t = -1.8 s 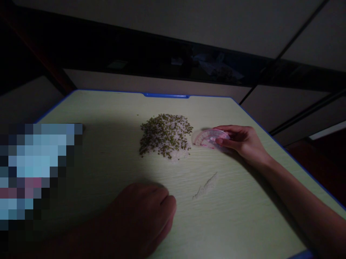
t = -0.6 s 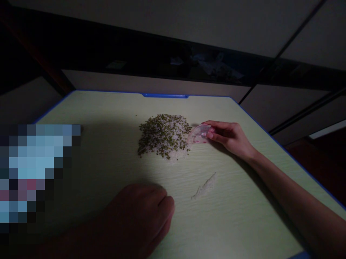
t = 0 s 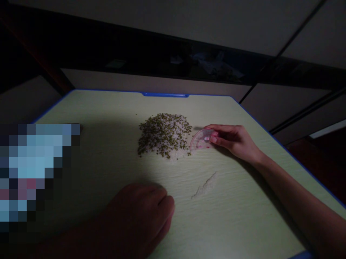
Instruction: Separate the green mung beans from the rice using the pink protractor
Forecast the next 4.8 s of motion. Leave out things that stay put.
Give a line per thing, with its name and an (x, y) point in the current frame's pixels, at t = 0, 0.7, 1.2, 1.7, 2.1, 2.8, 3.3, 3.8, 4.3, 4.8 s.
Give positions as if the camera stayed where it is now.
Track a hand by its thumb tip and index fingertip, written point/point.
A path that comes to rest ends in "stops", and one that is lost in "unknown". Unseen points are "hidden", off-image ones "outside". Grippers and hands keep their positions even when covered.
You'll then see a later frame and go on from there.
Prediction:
pink translucent protractor: (202, 140) (202, 149) (196, 164) (208, 148) (211, 145) (210, 143) (208, 143) (208, 148) (209, 144) (208, 140)
right hand: (209, 140)/(202, 131) (209, 148)/(200, 140) (204, 163)/(194, 152) (213, 150)/(207, 141) (216, 148)/(210, 138) (214, 148)/(208, 137) (213, 148)/(207, 136) (212, 152)/(207, 141) (213, 149)/(207, 138) (210, 143)/(207, 134)

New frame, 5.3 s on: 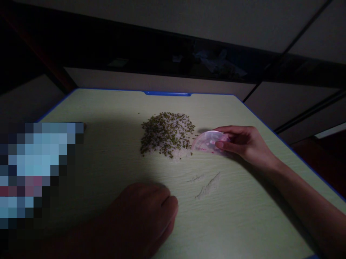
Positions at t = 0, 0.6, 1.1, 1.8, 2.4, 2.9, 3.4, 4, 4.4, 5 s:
pink translucent protractor: (211, 142) (201, 154) (193, 160) (190, 159) (206, 154) (213, 149) (213, 150) (214, 140) (212, 144) (210, 149)
right hand: (214, 146)/(211, 135) (207, 157)/(200, 145) (199, 164)/(192, 150) (201, 163)/(191, 148) (215, 158)/(205, 146) (218, 151)/(213, 138) (217, 151)/(214, 140) (218, 145)/(224, 136) (216, 147)/(220, 140) (217, 150)/(219, 142)

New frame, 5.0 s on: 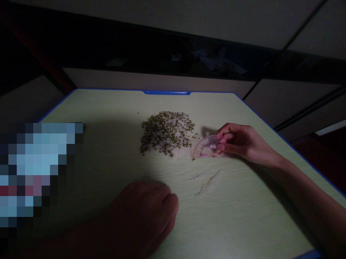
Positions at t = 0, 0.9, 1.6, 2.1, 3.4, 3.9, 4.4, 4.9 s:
pink translucent protractor: (210, 147) (212, 145) (210, 141) (213, 142) (210, 140) (210, 140) (208, 139) (207, 141)
right hand: (216, 148)/(218, 140) (218, 149)/(222, 139) (214, 148)/(220, 137) (219, 148)/(226, 140) (214, 144)/(220, 135) (215, 145)/(217, 135) (213, 142)/(216, 134) (213, 144)/(214, 137)

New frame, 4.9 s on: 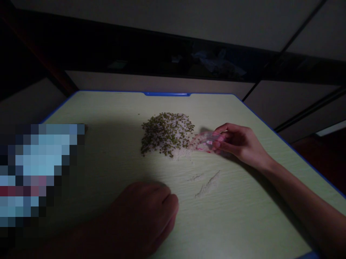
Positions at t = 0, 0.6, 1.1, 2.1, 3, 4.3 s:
pink translucent protractor: (207, 142) (207, 142) (207, 145) (205, 141) (200, 143) (199, 142)

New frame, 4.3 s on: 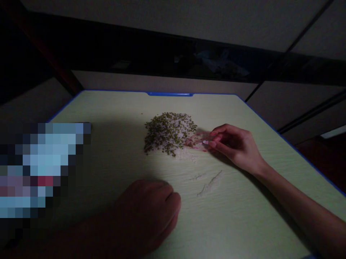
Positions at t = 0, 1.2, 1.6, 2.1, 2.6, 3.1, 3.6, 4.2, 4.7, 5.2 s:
pink translucent protractor: (201, 142) (199, 140) (200, 143) (201, 143) (198, 140) (198, 142) (197, 142) (193, 142) (191, 144) (187, 150)
left hand: (169, 205)/(167, 219) (169, 204)/(168, 219) (169, 204)/(167, 217) (168, 205)/(166, 220) (168, 206)/(166, 220) (169, 202)/(160, 213) (155, 186)/(141, 196) (157, 182)/(142, 195) stops
right hand: (209, 143)/(211, 138) (207, 141)/(208, 137) (208, 144)/(210, 141) (208, 143)/(210, 140) (206, 141)/(206, 138) (206, 144)/(204, 139) (205, 144)/(204, 140) (201, 143)/(199, 139) (200, 146)/(196, 142) (196, 150)/(190, 144)

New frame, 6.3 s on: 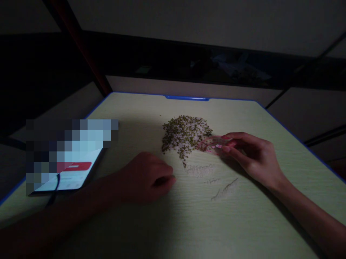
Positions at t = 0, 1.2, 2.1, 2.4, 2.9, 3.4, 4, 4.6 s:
pink translucent protractor: (214, 145) (206, 148) (205, 153) (203, 152) (203, 157) (201, 158) (196, 165) (200, 152)
left hand: (172, 178)/(157, 188) (175, 152)/(158, 165) stops
right hand: (222, 149)/(220, 141) (214, 151)/(210, 142) (216, 156)/(209, 147) (212, 155)/(205, 146) (215, 159)/(206, 149) (212, 159)/(203, 148) (208, 164)/(198, 156) (210, 156)/(203, 145)

